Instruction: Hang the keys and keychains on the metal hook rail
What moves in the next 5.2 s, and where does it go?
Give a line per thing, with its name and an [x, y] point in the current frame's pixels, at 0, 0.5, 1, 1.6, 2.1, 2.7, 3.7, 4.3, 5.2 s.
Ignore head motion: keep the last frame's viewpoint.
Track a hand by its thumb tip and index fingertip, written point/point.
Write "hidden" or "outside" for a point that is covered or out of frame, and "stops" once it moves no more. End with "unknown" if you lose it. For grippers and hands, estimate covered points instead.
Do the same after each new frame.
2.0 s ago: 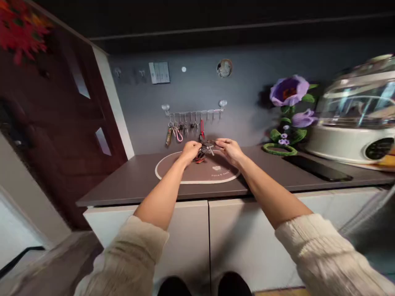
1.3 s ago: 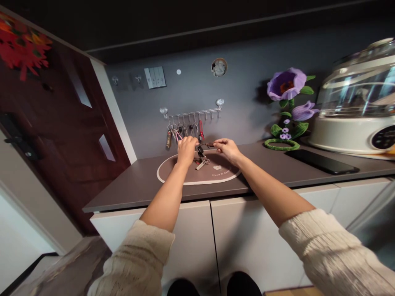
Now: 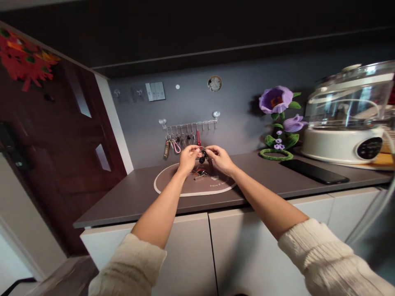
black keys with brown leather fob: [204, 158] [208, 161] [208, 144] [206, 140] [208, 141] [205, 141] stops
bunch of silver keys: [201, 175] [201, 175] [201, 175] [201, 175] [201, 175] [201, 175] [200, 173] [203, 169] [203, 165]
left hand: [200, 149]/[199, 148] [203, 150]/[202, 148] [195, 150]/[197, 152] [191, 151]/[194, 153] [190, 151]/[193, 153] [191, 153]/[193, 155] [201, 167]/[201, 167] [203, 161]/[203, 163] [202, 157]/[201, 157]
right hand: [207, 151]/[205, 150] [207, 151]/[208, 151] [208, 134]/[211, 134] [207, 130]/[207, 129] [207, 132]/[208, 132] [209, 136]/[210, 133] [205, 173]/[204, 171] [204, 160]/[206, 161] [205, 160]/[206, 159]

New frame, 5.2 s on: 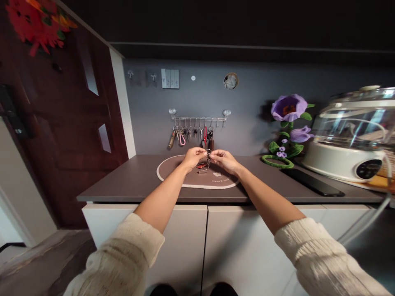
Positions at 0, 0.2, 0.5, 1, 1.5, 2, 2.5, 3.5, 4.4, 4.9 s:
bunch of silver keys: [208, 160] [210, 158] [211, 161] [215, 150] [222, 141] [220, 133] [218, 135] [217, 138] stops
left hand: [209, 153]/[207, 152] [208, 153]/[207, 153] [211, 158]/[210, 157] [209, 154]/[208, 153] [202, 149]/[202, 152] [201, 150]/[202, 153] [201, 150]/[202, 152] [198, 148]/[198, 150] [199, 159]/[201, 159] [199, 159]/[201, 160]
right hand: [211, 156]/[211, 155] [213, 155]/[212, 154] [216, 150]/[216, 152] [218, 140]/[218, 141] [223, 130]/[224, 130] [222, 125]/[222, 125] [221, 126]/[220, 125] [223, 129]/[221, 129] [207, 162]/[207, 165] [207, 160]/[207, 162]

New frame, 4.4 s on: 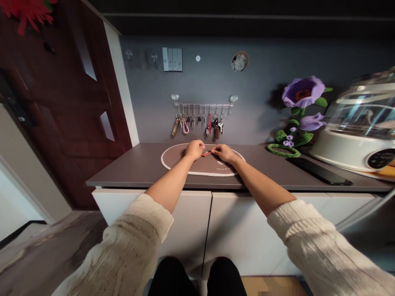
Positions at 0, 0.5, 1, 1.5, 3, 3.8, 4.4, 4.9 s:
small red-orange keychain: [207, 153] [207, 152] [208, 148] [210, 147] [235, 123] [231, 121] [231, 125] [230, 119]
left hand: [203, 147]/[205, 148] [203, 147]/[206, 148] [205, 143]/[207, 143] [207, 141]/[209, 143] [209, 143]/[208, 148] [208, 142]/[207, 148] [207, 143]/[206, 147] [207, 144]/[201, 128]
right hand: [211, 151]/[212, 154] [211, 148]/[211, 150] [213, 142]/[212, 144] [212, 140]/[211, 142] [235, 119]/[236, 118] [231, 118]/[231, 117] [232, 125]/[231, 125] [224, 132]/[234, 121]

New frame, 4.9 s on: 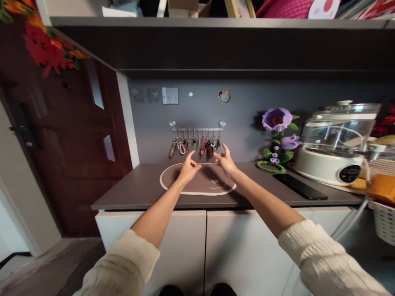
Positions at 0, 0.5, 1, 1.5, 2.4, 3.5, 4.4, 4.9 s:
black keys with brown leather fob: [210, 148] [210, 148] [210, 148] [210, 148] [211, 146] [212, 170] stops
keys with long tan fob: [173, 149] [173, 149] [173, 149] [174, 143] [177, 142] [178, 172] hidden hidden
keys with pink loop strap: [182, 148] [182, 148] [182, 148] [182, 149] [186, 145] [181, 176] stops
keys with red strap: [202, 146] [202, 146] [202, 146] [202, 146] [202, 146] hidden [197, 147] [204, 167]
small black-headed key: [185, 142] [185, 142] [185, 142] [185, 142] [190, 141] [182, 169] hidden hidden
small silver key: [189, 145] [189, 145] [189, 145] [189, 145] [193, 141] [187, 167] hidden hidden
left hand: [200, 165]/[194, 151] [185, 182]/[169, 156] [182, 169]/[170, 151] [184, 145]/[175, 139] [188, 139]/[180, 139] [186, 158]/[185, 160] [184, 163]/[183, 166] [186, 156]/[182, 159]
right hand: [214, 154]/[222, 144] [209, 179]/[224, 154] [213, 168]/[220, 150] [212, 142]/[223, 136] [212, 136]/[222, 136] unknown

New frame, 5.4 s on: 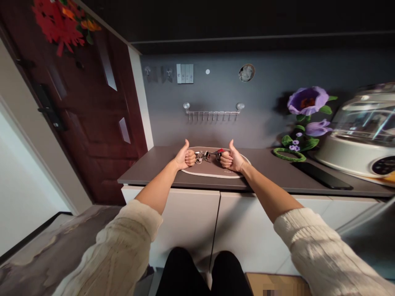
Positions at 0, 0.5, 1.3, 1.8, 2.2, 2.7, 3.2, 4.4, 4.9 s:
keys with long tan fob: hidden hidden hidden hidden hidden [196, 151] [197, 149] [198, 149] [190, 132]
left hand: [186, 139]/[186, 155] [190, 134]/[189, 148] [199, 154]/[196, 157] [198, 155]/[197, 156] [196, 151]/[197, 150] [196, 146]/[196, 146] [196, 144]/[196, 143] [198, 142]/[199, 144] [183, 138]/[185, 140]
right hand: [232, 140]/[231, 156] [227, 135]/[224, 151] [206, 147]/[203, 145] [205, 148]/[202, 148] [204, 149]/[201, 149] [203, 148]/[201, 148] [202, 143]/[202, 145] [201, 144]/[203, 145] [196, 123]/[197, 126]

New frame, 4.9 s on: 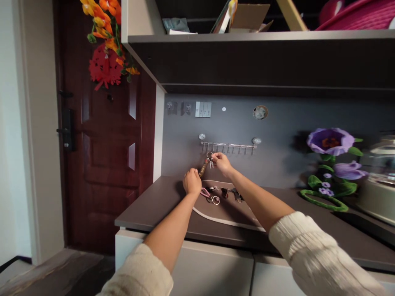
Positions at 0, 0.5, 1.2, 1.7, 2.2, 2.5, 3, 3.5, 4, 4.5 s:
keys with long tan fob: [206, 164] [199, 159] [202, 161] stops
keys with pink loop strap: [210, 197] [210, 197] [210, 197] [210, 197] [210, 197] [211, 193] [210, 186] stops
left hand: [196, 170]/[198, 172] [194, 170]/[196, 172] [194, 171]/[196, 173] [214, 188]/[212, 189] unknown
right hand: [211, 155]/[212, 158] [204, 148]/[203, 151] [208, 154]/[207, 154] [219, 174]/[217, 174] [221, 185]/[217, 184] [221, 185]/[217, 184] [215, 184]/[214, 183] [214, 184]/[213, 184] [218, 178]/[216, 180] [221, 176]/[219, 178]

